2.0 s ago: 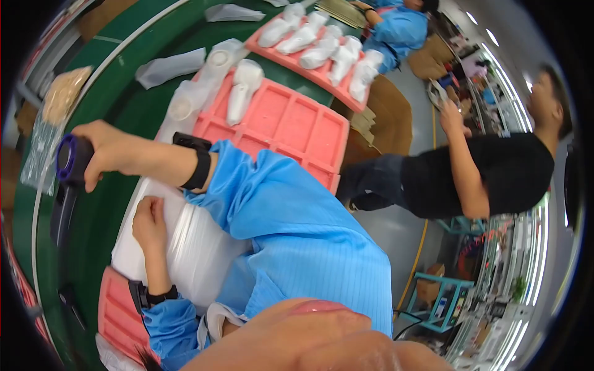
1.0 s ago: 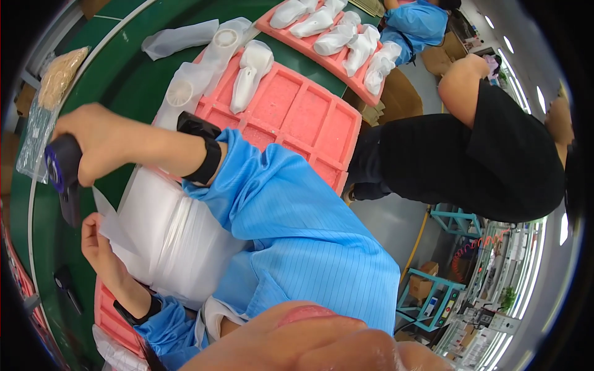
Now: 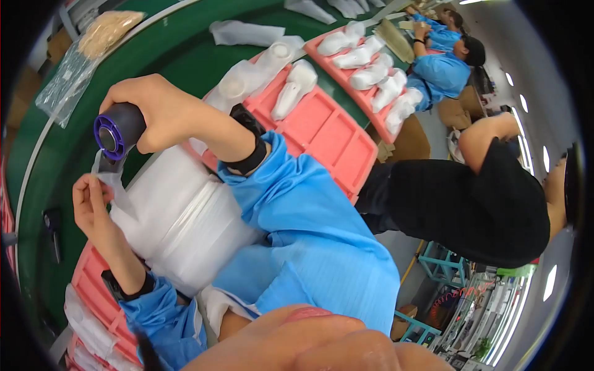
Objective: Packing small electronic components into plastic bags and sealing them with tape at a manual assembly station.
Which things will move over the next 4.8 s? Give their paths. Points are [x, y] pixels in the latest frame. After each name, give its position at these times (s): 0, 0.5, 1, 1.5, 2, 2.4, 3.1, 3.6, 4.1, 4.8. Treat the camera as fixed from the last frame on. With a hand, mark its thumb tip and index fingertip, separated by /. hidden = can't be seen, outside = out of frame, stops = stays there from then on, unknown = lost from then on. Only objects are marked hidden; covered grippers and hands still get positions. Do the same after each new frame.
dark handheld fan with purple ring: [116, 137] [87, 172] [81, 220] [86, 180] [89, 154] [74, 180] [116, 107] [143, 99] stops
dark handheld fan with purple ring: [53, 232] [53, 232] [53, 232] [53, 232] [53, 232] [53, 232] [82, 171] [128, 123] [133, 120] [130, 125]
translucent plastic bag: [112, 181] [67, 200] [56, 222] [82, 178] [86, 148] [72, 174] [116, 107] [143, 99] stops
left hand: [93, 181]/[94, 174] [79, 184]/[84, 165] [91, 183]/[89, 174] [116, 170]/[97, 153] [87, 187]/[66, 186] [103, 175]/[80, 175] [96, 165]/[72, 163] [191, 164]/[175, 157] [210, 157]/[196, 149] [197, 168]/[189, 165]
right hand: [139, 142]/[112, 117] [125, 145]/[99, 129] [121, 181]/[82, 160] [117, 173]/[97, 130] [126, 150]/[110, 128] [116, 173]/[110, 146] [138, 133]/[123, 105] [139, 132]/[139, 100] [146, 118]/[143, 91] [140, 127]/[136, 93]

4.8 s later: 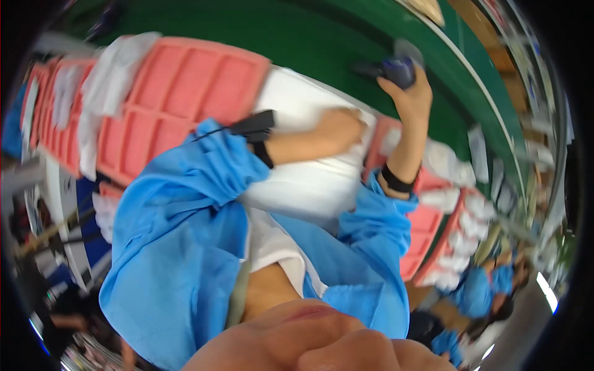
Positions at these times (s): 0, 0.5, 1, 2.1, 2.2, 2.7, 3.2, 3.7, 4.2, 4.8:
dark handheld fan with purple ring: [388, 71] [439, 131] [385, 90] [377, 57] [381, 60] [386, 70] [388, 67] [386, 50] [392, 50] [434, 80]
dark handheld fan with purple ring: [104, 20] [104, 20] [104, 20] [104, 20] [104, 20] [104, 20] [104, 20] [104, 20] [130, 14] [383, 74]
translucent plastic bag: hidden [358, 120] [382, 61] [395, 59] [399, 62] [392, 61] [390, 69] [386, 50] [392, 50] [434, 80]
left hand: [355, 141]/[353, 133] [366, 99]/[360, 100] [350, 57]/[354, 42] [350, 54]/[347, 19] [351, 56]/[348, 20] [367, 67]/[361, 56] [338, 34]/[334, 25] outside [141, 21]/[126, 16] [363, 81]/[365, 37]
right hand: [382, 78]/[406, 63] [432, 146]/[450, 111] [353, 97]/[370, 45] [361, 73]/[376, 60] [359, 74]/[374, 61] [360, 76]/[375, 64] [342, 81]/[356, 67] [382, 76]/[397, 64] [388, 73]/[396, 56] [349, 72]/[377, 43]

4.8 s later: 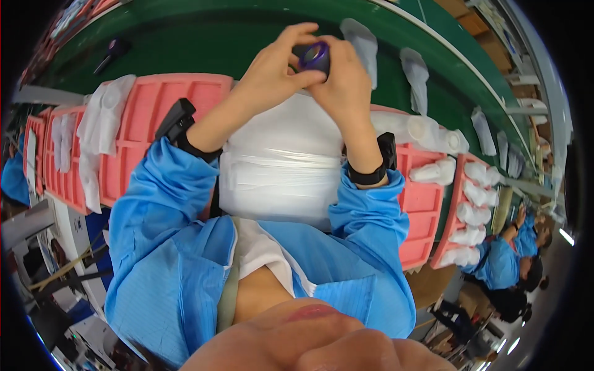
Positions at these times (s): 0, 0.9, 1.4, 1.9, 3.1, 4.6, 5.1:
dark handheld fan with purple ring: [314, 58] [389, 67] [408, 98] [322, 59] [307, 68] [372, 63] [398, 66]
dark handheld fan with purple ring: [111, 54] [111, 54] [111, 54] [111, 54] [111, 54] [150, 38] [173, 19]
translucent plastic bag: hidden hidden [308, 119] [293, 50] [314, 53] [371, 63] [424, 103]
left hand: [321, 74]/[314, 32] [335, 136]/[329, 129] [330, 105]/[329, 106] [281, 36]/[286, 37] [306, 79]/[316, 50] [171, 27]/[146, 19] [183, 15]/[181, 12]
right hand: [309, 70]/[327, 35] [393, 67]/[399, 34] [428, 113]/[436, 77] [319, 87]/[332, 41] [297, 91]/[303, 50] [373, 54]/[373, 36] [521, 162]/[526, 160]

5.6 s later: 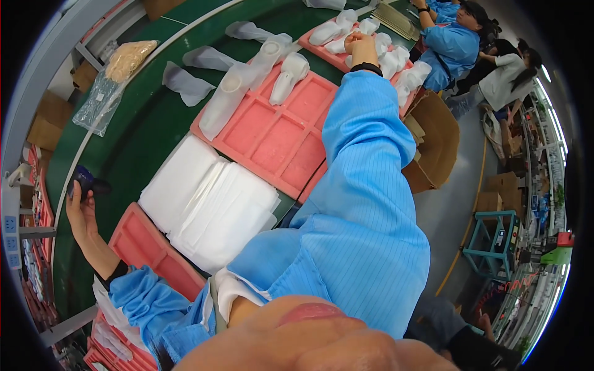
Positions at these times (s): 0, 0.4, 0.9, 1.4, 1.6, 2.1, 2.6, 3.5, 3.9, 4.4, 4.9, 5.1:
dark handheld fan with purple ring: [87, 183] [83, 177] [106, 168] [122, 102] [110, 114] [109, 124] [114, 132] [87, 174] [94, 167] [78, 185] [88, 168] [102, 149]
translucent plastic bag: hidden hidden hidden hidden hidden hidden [113, 176] [76, 181] [88, 170] [72, 185] [86, 168] [88, 156]
left hand: [75, 183]/[76, 181] [77, 177]/[75, 173] [119, 157]/[96, 157] [183, 155]/[174, 149] [208, 164]/[197, 161] [208, 162]/[199, 163] [151, 152]/[152, 156] [119, 157]/[118, 155] [152, 158]/[145, 152] [131, 162]/[112, 152] [127, 158]/[113, 160] [131, 158]/[120, 159]
right hand: [357, 35]/[358, 31] [340, 16]/[341, 15] [125, 177]/[102, 155] [151, 115]/[147, 85] [151, 103]/[136, 89] [173, 103]/[160, 75] [183, 106]/[164, 77] [146, 154]/[119, 129] [150, 151]/[123, 131] [141, 165]/[122, 134] [153, 146]/[139, 130] [151, 144]/[143, 126]

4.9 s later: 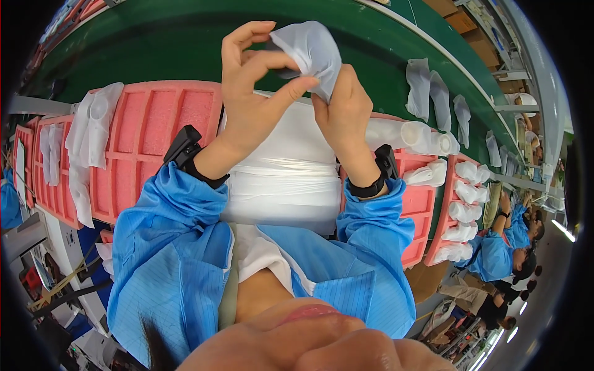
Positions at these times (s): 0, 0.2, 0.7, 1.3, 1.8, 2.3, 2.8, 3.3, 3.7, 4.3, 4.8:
dark handheld fan with purple ring: [314, 61] [334, 57] [317, 62] [353, 61] [351, 71] stops
dark handheld fan with purple ring: hidden hidden hidden hidden hidden hidden hidden hidden hidden [31, 139] [71, 80]
translucent plastic bag: [314, 56] [338, 54] [314, 58] [353, 61] [351, 71] stops
left hand: [309, 79]/[298, 58] [309, 81]/[303, 69] [281, 48]/[277, 45] [310, 82]/[306, 79] [306, 117]/[297, 116] [307, 113]/[300, 114] [306, 115]/[301, 115] [305, 111]/[301, 112] [303, 110]/[299, 111] [275, 84]/[267, 72] [71, 71]/[58, 69]
right hand: [320, 86]/[335, 63] [323, 84]/[341, 65] [318, 92]/[326, 71] [348, 92]/[346, 78] [310, 99]/[304, 93] [310, 99]/[304, 93] [311, 99]/[303, 92] [310, 98]/[303, 92] [308, 96]/[301, 89] [288, 80]/[285, 75] [304, 95]/[303, 92]

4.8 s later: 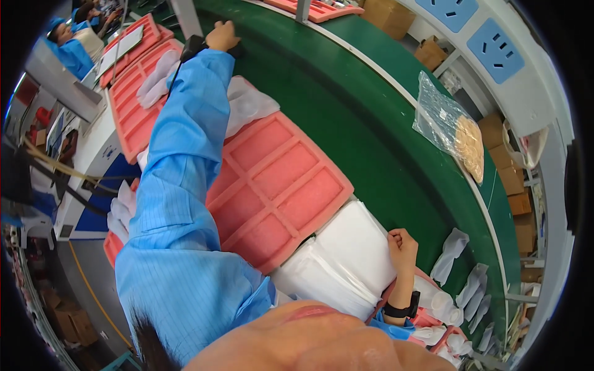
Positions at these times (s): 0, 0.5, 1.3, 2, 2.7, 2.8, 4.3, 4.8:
dark handheld fan with purple ring: [232, 46] [259, 57] [470, 294] [464, 270] [440, 267] [440, 265] [419, 248] [427, 252]
translucent plastic bag: hidden hidden hidden [375, 253] [394, 233] [395, 230] [402, 194] [393, 215]
left hand: [237, 39]/[230, 23] [264, 66]/[267, 50] [406, 250]/[416, 231] [387, 253]/[385, 250] [409, 222]/[404, 222] [410, 220]/[405, 220] [406, 204]/[406, 201] [406, 243]/[419, 242]
right hand: [391, 237]/[392, 234] [390, 243]/[391, 240] [426, 247]/[454, 235] [446, 265]/[463, 240] [419, 274]/[452, 246] [418, 270]/[451, 242] [383, 239]/[420, 215] [382, 236]/[420, 213]

